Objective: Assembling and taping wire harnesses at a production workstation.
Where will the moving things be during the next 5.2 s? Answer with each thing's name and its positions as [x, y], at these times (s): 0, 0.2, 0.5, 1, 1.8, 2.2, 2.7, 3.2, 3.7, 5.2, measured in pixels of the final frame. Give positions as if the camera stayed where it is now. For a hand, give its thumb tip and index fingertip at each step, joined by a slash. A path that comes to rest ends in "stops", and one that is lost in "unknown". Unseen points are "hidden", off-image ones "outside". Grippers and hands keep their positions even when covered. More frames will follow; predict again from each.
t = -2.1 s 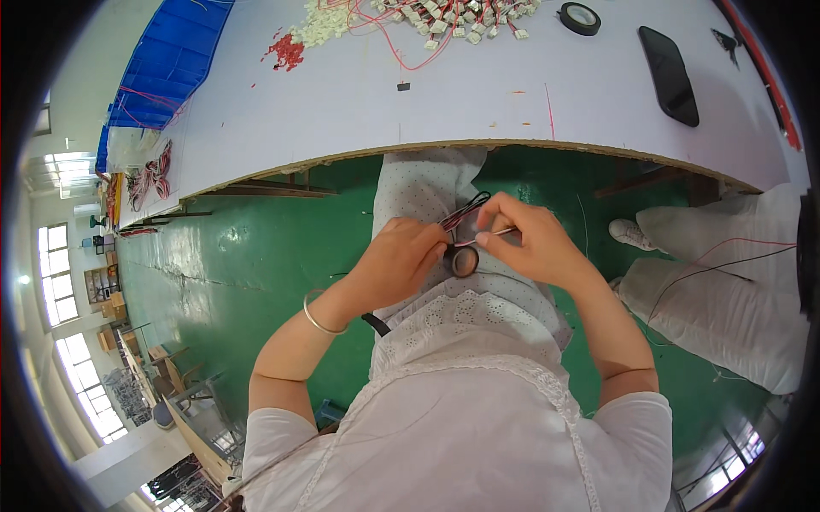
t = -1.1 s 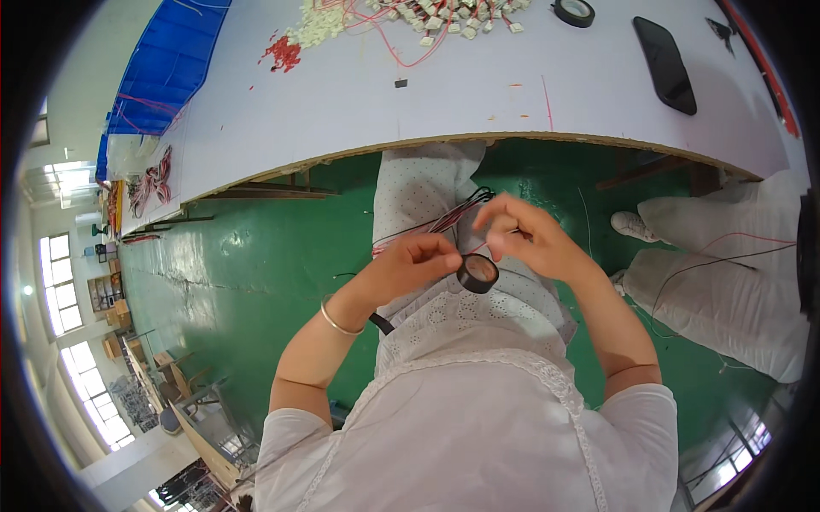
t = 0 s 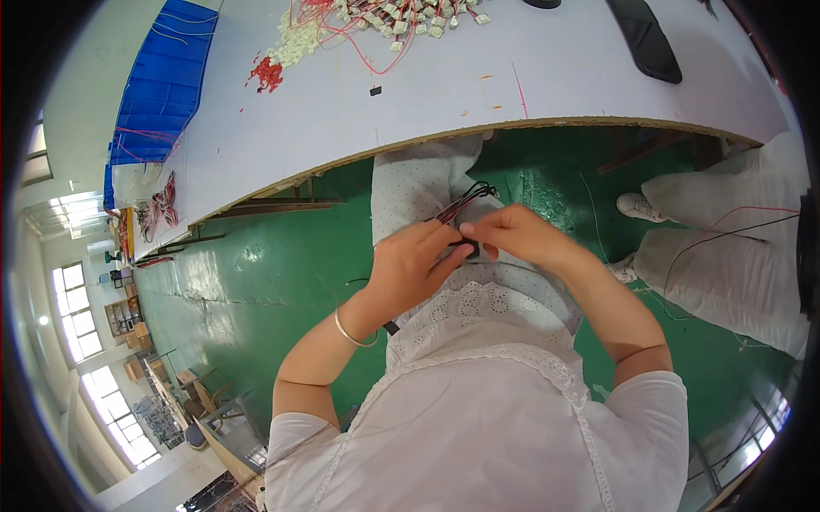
small black electrical tape roll: [470, 247] [460, 231] [474, 254] [469, 221] [488, 260] [474, 205] [483, 256] [466, 217] [486, 270] [471, 253]
single red, black and white wire harness: [459, 242] [461, 242] [456, 247] [462, 237] [460, 257] [464, 238] [467, 242] [474, 232] [475, 251] [459, 241]
left hand: [464, 249]/[456, 243] [466, 249]/[454, 249] [448, 250]/[456, 265] [460, 243]/[457, 235] [467, 260]/[464, 257] [463, 248]/[462, 255] [461, 232]/[468, 244] [474, 242]/[464, 238] [464, 255]/[471, 258] [467, 246]/[463, 243]
right hand: [467, 229]/[483, 247] [464, 222]/[466, 232] [493, 245]/[478, 240] [469, 240]/[481, 248] [493, 228]/[498, 233] [486, 200]/[474, 213] [508, 268]/[496, 247] [475, 222]/[487, 231] [501, 251]/[499, 247] [477, 257]/[483, 231]

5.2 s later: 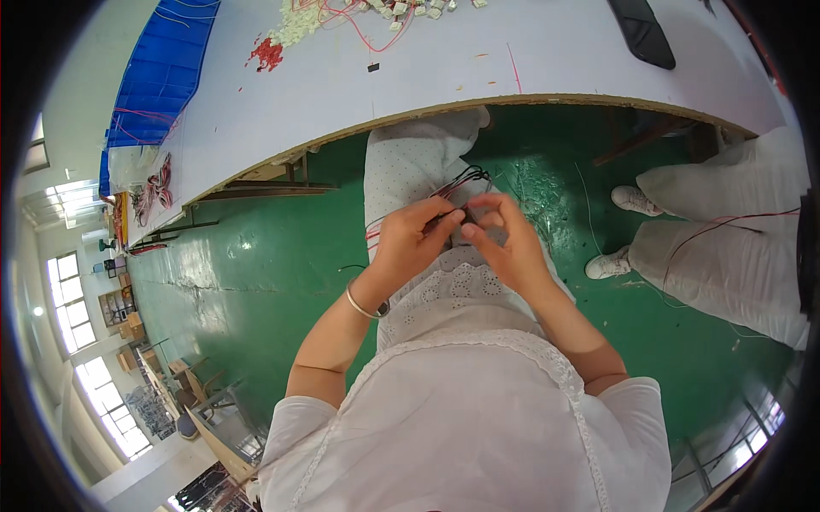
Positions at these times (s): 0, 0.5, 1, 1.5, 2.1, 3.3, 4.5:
small black electrical tape roll: [463, 228] [458, 248] [510, 142] [561, 25] stops
single red, black and white wire harness: [451, 216] [454, 219] [372, 199] [357, 204] [398, 239] [449, 214] [433, 216]
left hand: [459, 221]/[455, 218] [450, 225]/[448, 219] [392, 189]/[384, 184] [366, 210]/[354, 204] [376, 250]/[379, 244] [394, 244]/[396, 195] [235, 300]/[240, 306]
right hand: [469, 233]/[475, 207] [455, 227]/[448, 228] [554, 114]/[549, 106] [385, 183]/[380, 167] [403, 230]/[416, 253] [480, 191]/[479, 222] [523, 175]/[529, 194]

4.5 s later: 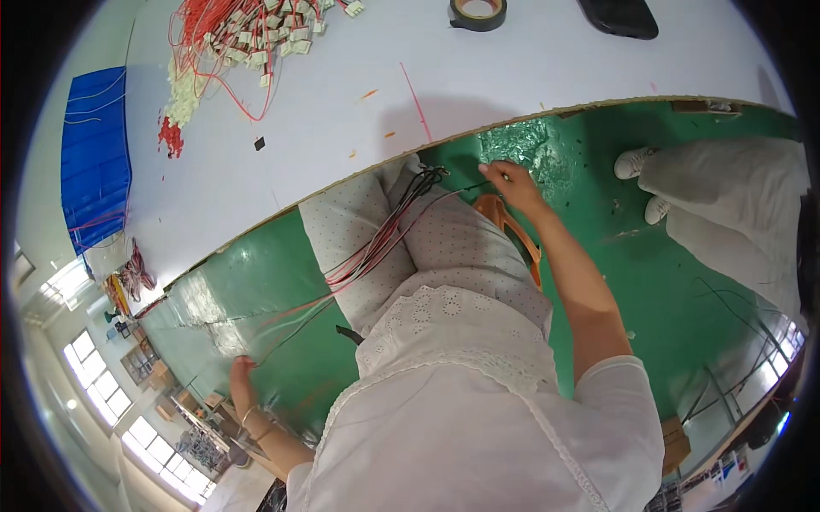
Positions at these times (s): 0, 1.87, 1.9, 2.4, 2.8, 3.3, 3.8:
bundle of taped wire harnesses: [384, 236] [500, 223] [500, 226] [486, 241] [486, 245] [485, 244] [486, 237]
left hand: [239, 360]/[245, 362] [490, 222]/[491, 209] [489, 221]/[492, 210] [484, 199]/[489, 198] [486, 206]/[490, 202] [485, 206]/[492, 202] [481, 226]/[482, 216]
right hand: [482, 170]/[494, 186] [527, 191]/[517, 178] [527, 194]/[517, 180] [512, 211]/[509, 192] [512, 205]/[505, 203] [513, 195]/[498, 189] [503, 190]/[498, 191]

